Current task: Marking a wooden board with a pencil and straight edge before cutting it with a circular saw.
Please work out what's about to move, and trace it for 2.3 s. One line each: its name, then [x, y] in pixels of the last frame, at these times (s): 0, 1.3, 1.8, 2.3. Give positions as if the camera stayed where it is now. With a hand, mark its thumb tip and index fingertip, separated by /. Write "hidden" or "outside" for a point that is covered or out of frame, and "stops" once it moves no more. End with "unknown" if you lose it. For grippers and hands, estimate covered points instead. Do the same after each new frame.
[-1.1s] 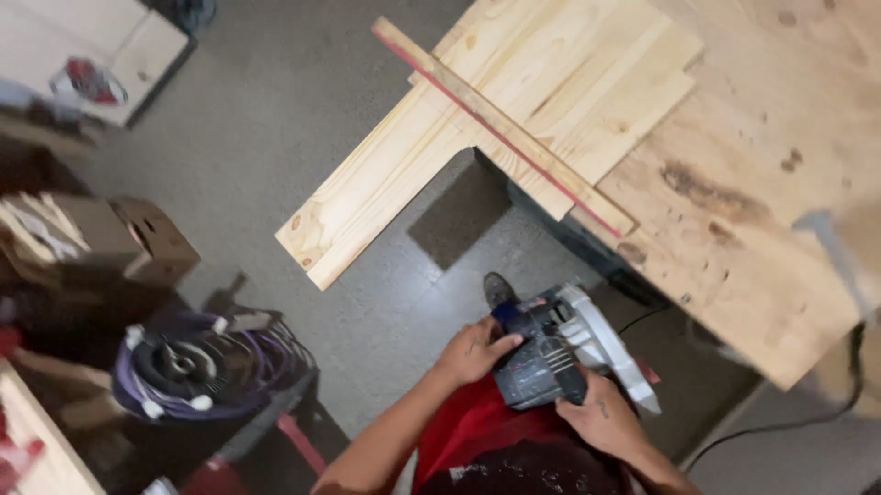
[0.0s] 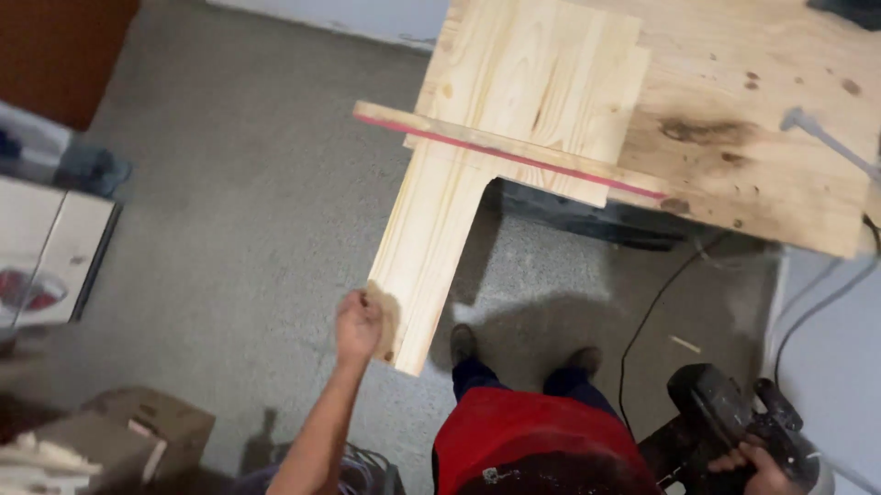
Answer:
circular saw: [736, 433] [689, 476] [694, 481] [696, 487]
left hand: [371, 303]/[368, 297] [370, 278]/[371, 298] [374, 280]/[373, 301] [389, 292]/[390, 314]
right hand: [740, 441]/[744, 441] [715, 482]/[723, 488] [717, 489]/outside [712, 492]/outside

